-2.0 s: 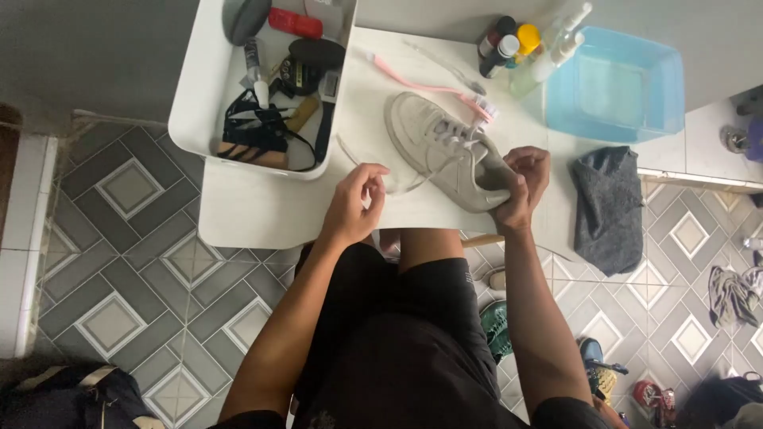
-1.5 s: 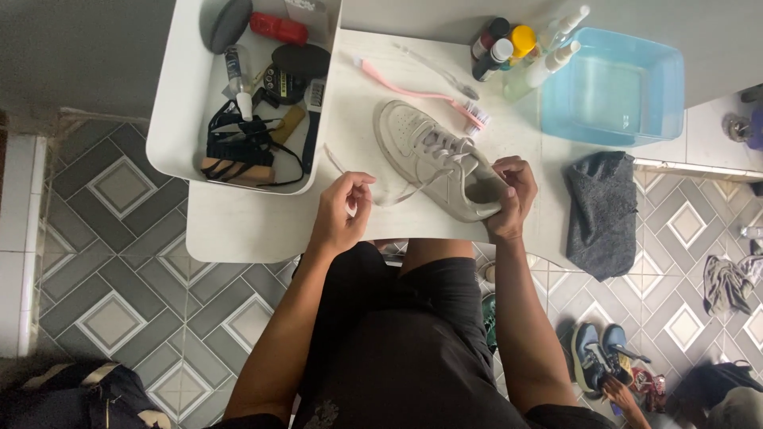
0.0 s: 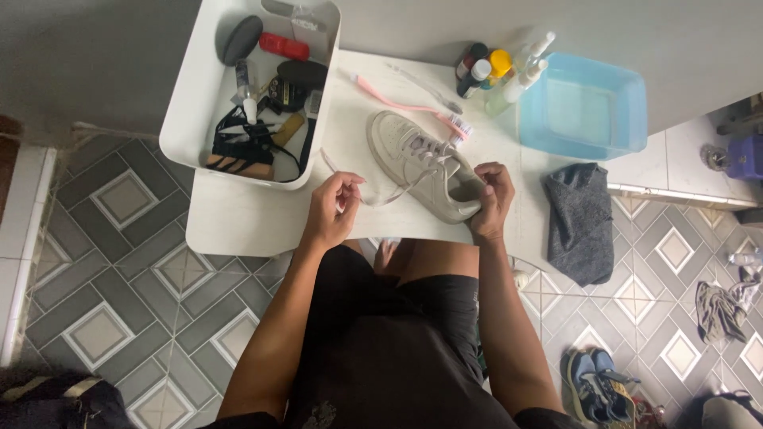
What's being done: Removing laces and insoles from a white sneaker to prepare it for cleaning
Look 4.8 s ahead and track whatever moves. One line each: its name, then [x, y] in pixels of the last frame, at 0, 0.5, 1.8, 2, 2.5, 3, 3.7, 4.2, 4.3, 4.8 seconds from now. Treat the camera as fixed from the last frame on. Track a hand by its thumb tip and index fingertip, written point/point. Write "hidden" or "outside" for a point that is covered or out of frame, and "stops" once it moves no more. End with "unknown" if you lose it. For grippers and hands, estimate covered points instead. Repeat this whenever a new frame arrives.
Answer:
white sneaker: [426, 167] [413, 179] [448, 189] [450, 187] [424, 190] [419, 190] [410, 196] [408, 192] [406, 191] [413, 195]
white shoelace: [421, 163] [418, 169] [431, 199] [434, 199] [427, 189] [425, 193] [419, 195] [414, 191] [412, 191] [425, 194]
left hand: [356, 191]/[363, 185] [420, 405]/[449, 386] [392, 200]/[410, 180] [395, 201]/[410, 178] [393, 182]/[400, 171] [405, 209]/[404, 198] [397, 213]/[402, 210] [400, 208]/[398, 205] stops
right hand: [488, 188]/[476, 173] [431, 228]/[433, 215] [469, 211]/[493, 167] [470, 211]/[494, 170] [437, 214]/[444, 200] [430, 203]/[427, 202] [428, 200]/[422, 190] [426, 192]/[411, 188] [422, 195]/[412, 194] [457, 169]/[456, 153]

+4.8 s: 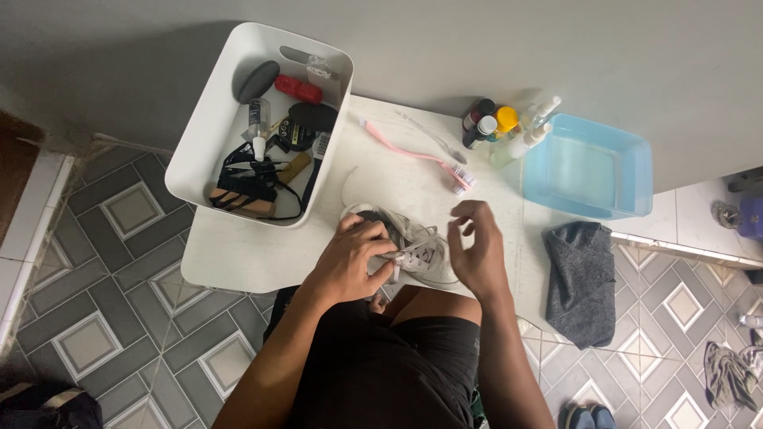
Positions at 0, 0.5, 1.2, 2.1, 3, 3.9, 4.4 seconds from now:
white shoelace: [420, 248] [414, 251] [408, 244] [450, 226] [419, 239] [417, 250] [411, 263]
left hand: [393, 261]/[390, 257] [392, 260]/[392, 256] [392, 261]/[391, 256] [392, 261]/[387, 258] [400, 261]/[390, 257] [397, 251]/[393, 242] [395, 250]/[393, 232]
right hand: [453, 226]/[453, 211] [427, 242]/[419, 222] [411, 244]/[405, 238] [516, 209]/[511, 201] [398, 269]/[398, 267] [425, 294]/[409, 278] [413, 358]/[384, 357]

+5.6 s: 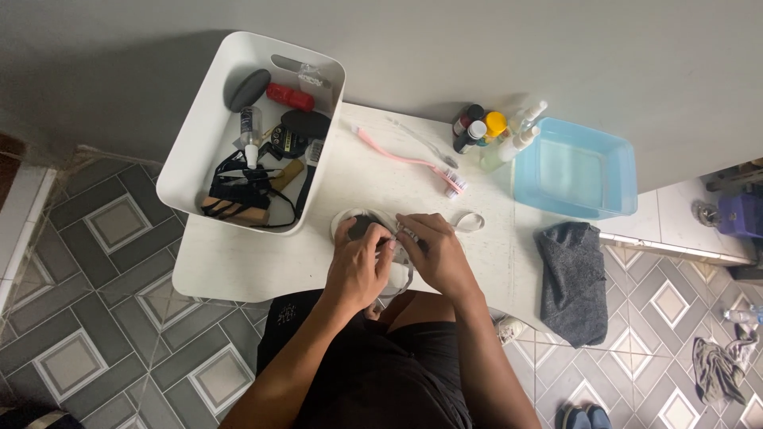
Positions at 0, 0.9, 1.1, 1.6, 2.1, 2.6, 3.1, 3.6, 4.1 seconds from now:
white shoelace: [405, 248] [401, 247] [401, 267] [411, 242] [415, 239] [423, 235] [437, 230] [424, 241] [415, 247]
left hand: [389, 242]/[387, 239] [383, 259]/[380, 264] [408, 325]/[403, 327] [399, 259]/[405, 241] [400, 264]/[399, 256] stops
right hand: [400, 236]/[396, 219] [407, 228]/[402, 221] [405, 230]/[409, 217] [420, 248]/[408, 247] [424, 232]/[420, 225] [445, 223]/[438, 212] [482, 211]/[476, 199] [429, 235]/[424, 234] [418, 247]/[410, 237]

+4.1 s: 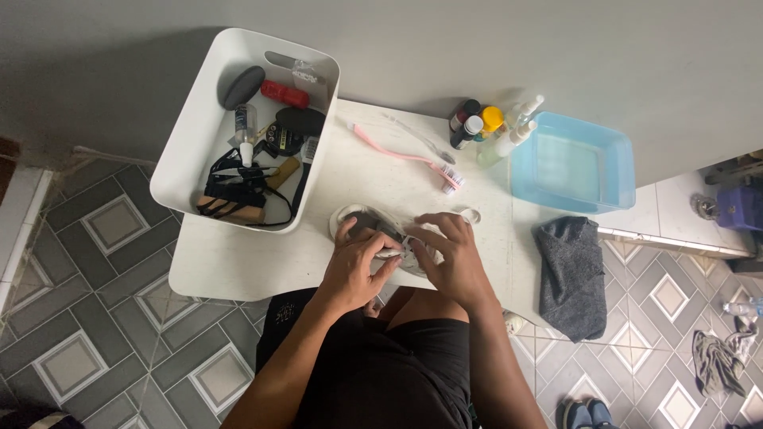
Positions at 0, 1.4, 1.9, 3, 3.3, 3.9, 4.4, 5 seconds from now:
white sneaker: [397, 240] [403, 245] [399, 247] [397, 247] [397, 249] [399, 250] [401, 248] [414, 232]
white shoelace: [412, 243] [430, 244] [442, 234] [420, 241] [414, 251] [418, 260] [423, 259] [431, 255]
left hand: [400, 258]/[394, 252] [401, 265]/[393, 267] [396, 260]/[394, 251] [405, 274]/[398, 252] [399, 268]/[397, 240] [401, 263]/[396, 240] [398, 255]/[396, 237] [392, 217]/[392, 209]
right hand: [415, 242]/[407, 232] [457, 230]/[452, 226] [506, 224]/[505, 214] [406, 274]/[400, 276] [420, 288]/[400, 282] [446, 349]/[411, 334] [481, 326]/[455, 306] [472, 345]/[457, 352]

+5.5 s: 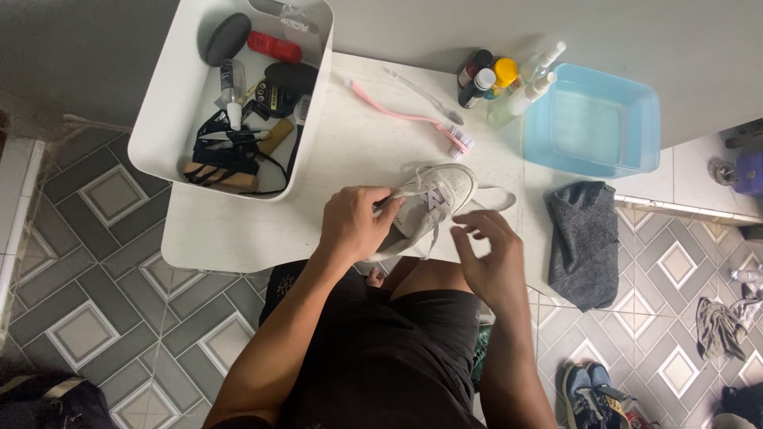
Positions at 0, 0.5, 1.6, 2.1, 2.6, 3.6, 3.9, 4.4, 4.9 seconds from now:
white shoelace: [433, 203] [431, 203] [444, 216] [452, 218] [469, 214] [448, 221] [443, 223] [461, 212] [470, 207]
left hand: [398, 200]/[394, 205] [397, 195]/[397, 212] [380, 236]/[379, 210] [380, 232]/[377, 206] [384, 249]/[376, 217] [380, 241]/[387, 224] [378, 242]/[386, 225] [379, 242]/[381, 222] [382, 245]/[375, 208]
right hand: [454, 228]/[454, 221] [430, 214]/[433, 217] [472, 248]/[461, 246] [524, 280]/[509, 247] [586, 273]/[568, 216] [516, 247]/[535, 218] [448, 238]/[445, 233] [513, 219]/[532, 187] [430, 226]/[429, 233]

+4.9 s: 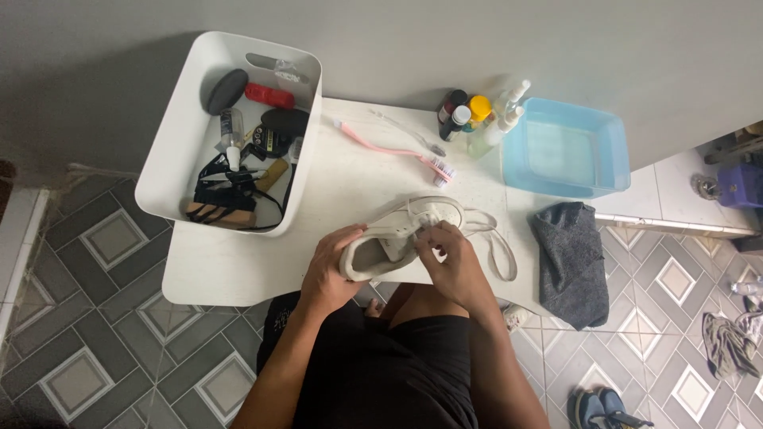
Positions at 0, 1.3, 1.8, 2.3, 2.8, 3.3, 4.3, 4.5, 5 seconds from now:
white sneaker: [401, 237] [402, 236] [399, 238] [411, 230] [414, 233] [428, 251] [415, 248] [411, 247] [406, 245]
white shoelace: [453, 224] [448, 249] [448, 258] [434, 227] [423, 233] [454, 262] [460, 235] [439, 238] [433, 235]
left hand: [374, 265]/[364, 230] [383, 269]/[359, 224] [382, 279]/[356, 223] [398, 225]/[404, 212] [389, 228]/[407, 213] [411, 244]/[417, 236] [400, 240]/[406, 235] [401, 239]/[407, 234] [402, 230]/[409, 223]
right hand: [416, 244]/[416, 251] [525, 323]/[508, 288] [469, 283]/[466, 254] [427, 241]/[420, 228] [427, 252]/[419, 239] [461, 267]/[455, 260] [483, 213]/[488, 190] [425, 249]/[425, 245] [422, 251]/[424, 254]

